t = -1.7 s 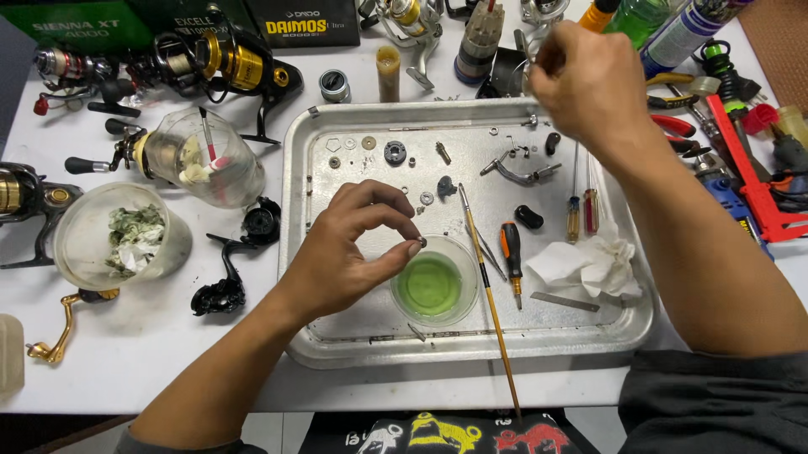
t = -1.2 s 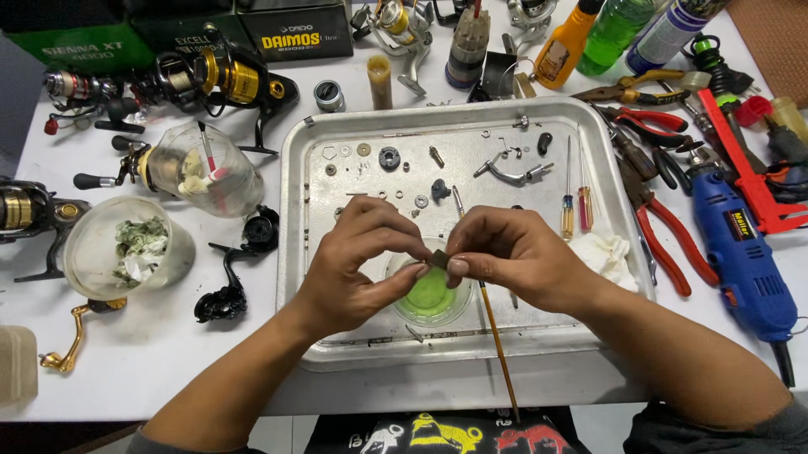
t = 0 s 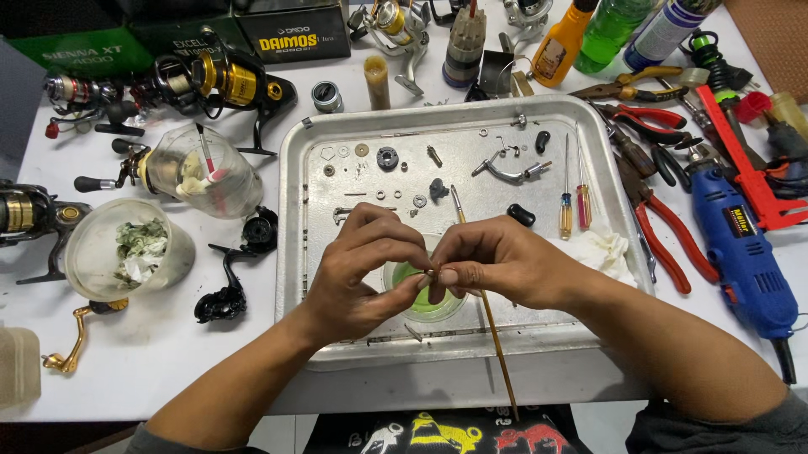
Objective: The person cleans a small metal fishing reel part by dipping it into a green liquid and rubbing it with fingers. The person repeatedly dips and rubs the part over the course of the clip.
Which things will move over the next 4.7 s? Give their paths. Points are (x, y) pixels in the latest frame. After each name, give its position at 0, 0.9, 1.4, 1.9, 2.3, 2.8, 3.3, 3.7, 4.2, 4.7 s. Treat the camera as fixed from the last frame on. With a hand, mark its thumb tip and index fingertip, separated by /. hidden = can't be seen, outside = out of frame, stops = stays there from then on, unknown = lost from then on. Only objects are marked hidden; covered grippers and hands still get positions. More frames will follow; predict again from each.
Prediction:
left hand: (428, 272)/(428, 270) (433, 280)/(431, 271) (425, 266)/(427, 260) (423, 261)/(425, 256) (434, 274)/(431, 270) (424, 261)/(428, 257) (421, 256)/(423, 253) (430, 267)/(430, 265) (435, 280)/(440, 274) (428, 269)/(430, 263)
right hand: (433, 276)/(430, 281) (426, 277)/(430, 284) (434, 275)/(431, 280) (442, 263)/(441, 272) (433, 270)/(432, 285) (434, 274)/(429, 278) (442, 262)/(439, 267) (431, 268)/(430, 281) (428, 281)/(429, 291) (430, 271)/(427, 285)

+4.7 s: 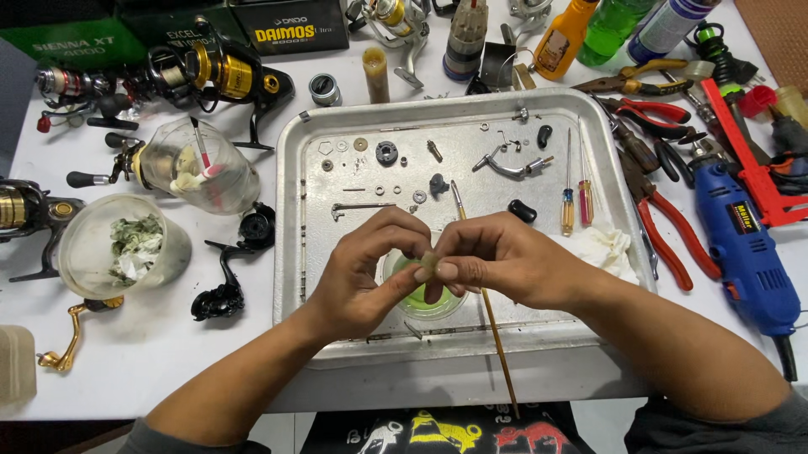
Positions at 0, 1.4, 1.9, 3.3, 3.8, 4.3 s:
small piece of sandpaper: (429, 261) (438, 233) (439, 240) (436, 225) (441, 210) (444, 211)
left hand: (428, 267)/(430, 261) (424, 227)/(433, 224) (429, 229)/(434, 226) (435, 230)/(437, 219) (430, 218)/(433, 205) (441, 225)/(437, 208)
right hand: (430, 270)/(427, 283) (442, 246)/(443, 255) (445, 238)/(442, 249) (446, 220)/(444, 229) (455, 206)/(450, 225) (450, 210)/(439, 224)

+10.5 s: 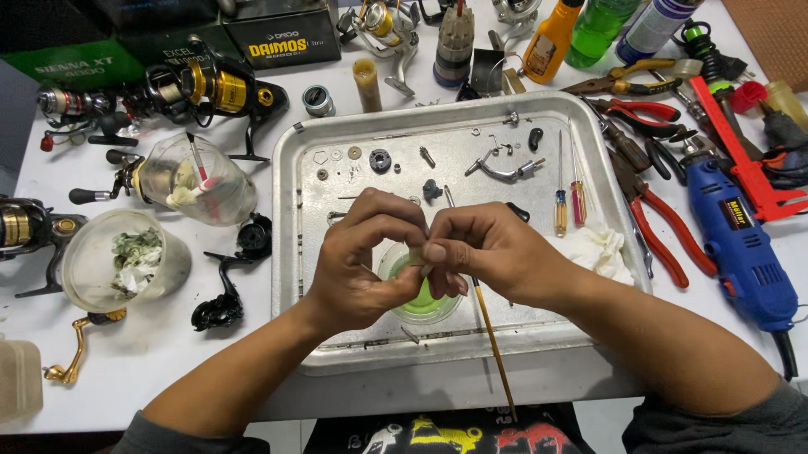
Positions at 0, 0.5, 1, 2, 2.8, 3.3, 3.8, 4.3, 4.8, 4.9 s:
small metal reel part: (422, 252) (421, 248) (417, 246) (408, 241) (418, 244) (405, 226) (401, 221) (425, 237) (422, 248) (422, 249)
small piece of sandpaper: (419, 256) (423, 251) (416, 250) (427, 244) (421, 240) (422, 246) (426, 239) (427, 245) (427, 254) (423, 253)
left hand: (424, 256)/(419, 252) (423, 251)/(415, 244) (420, 245)/(418, 242) (405, 245)/(403, 235) (420, 247)/(420, 238) (401, 223)/(409, 225) (398, 218)/(408, 219) (429, 240)/(424, 227) (428, 247)/(428, 242) (427, 246)/(427, 243)
right hand: (425, 251)/(423, 268) (425, 242)/(423, 262) (421, 239)/(422, 257) (435, 231)/(426, 245) (428, 238)/(423, 256) (429, 245)/(424, 257) (436, 242)/(433, 243) (432, 235)/(422, 240) (433, 247)/(426, 248) (430, 247)/(425, 250)

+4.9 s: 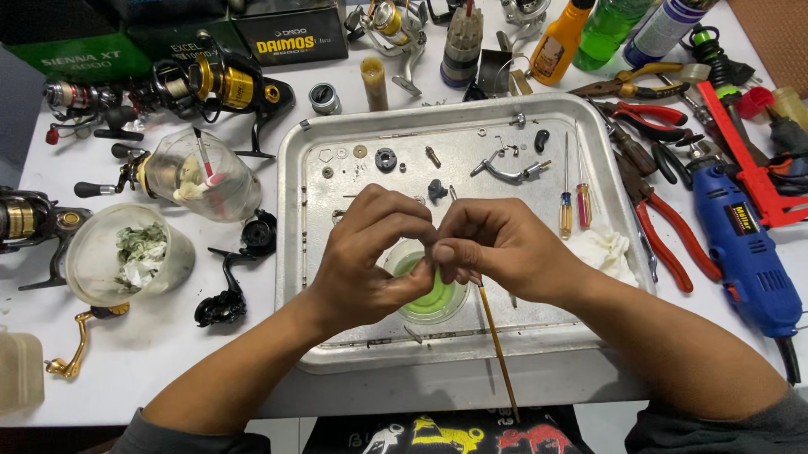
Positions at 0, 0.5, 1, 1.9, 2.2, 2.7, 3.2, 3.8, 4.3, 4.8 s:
small piece of sandpaper: (431, 253) (437, 258) (433, 259) (455, 226) (443, 240) (434, 255) (430, 265) stops
right hand: (438, 248)/(432, 250) (441, 252)/(433, 259) (436, 257)/(435, 261) (465, 220)/(457, 227) (457, 245)/(442, 239) (437, 252)/(429, 259) (436, 257)/(431, 257) (441, 251)/(429, 260) (440, 252)/(425, 249) (440, 251)/(425, 247)

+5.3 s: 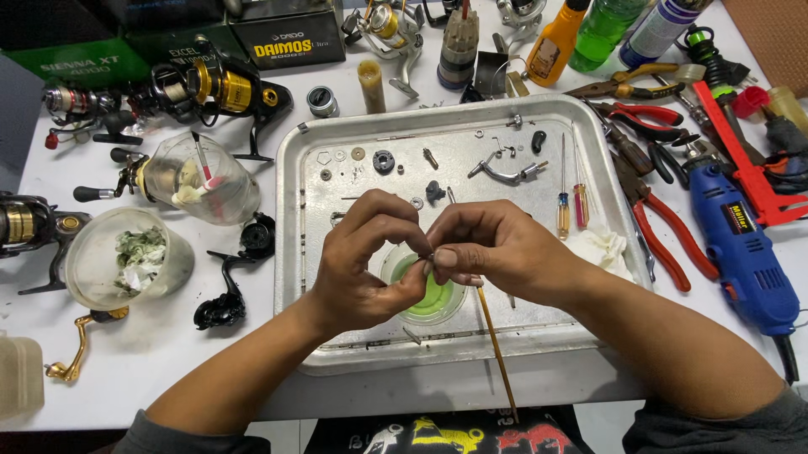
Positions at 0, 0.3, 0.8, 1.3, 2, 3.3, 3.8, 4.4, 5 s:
small metal reel part: (429, 257) (430, 253) (411, 224) (429, 237) (425, 257) (432, 268) (427, 270) (408, 254) (417, 255)
small piece of sandpaper: (432, 265) (434, 262) hidden hidden (427, 263) (433, 275) (429, 267) (438, 276) (422, 250)
left hand: (426, 255)/(423, 252) (424, 254)/(422, 249) (408, 228)/(402, 220) (428, 243)/(427, 233) (433, 261)/(428, 250) (436, 276)/(432, 264) (435, 277)/(432, 267) (407, 261)/(410, 253) (428, 263)/(429, 251)
right hand: (438, 255)/(424, 251) (440, 251)/(423, 251) (457, 230)/(435, 179) (456, 250)/(440, 237) (434, 259)/(429, 269) (437, 281)/(431, 286) (435, 274)/(433, 287) (445, 279)/(439, 273) (430, 249)/(434, 253)

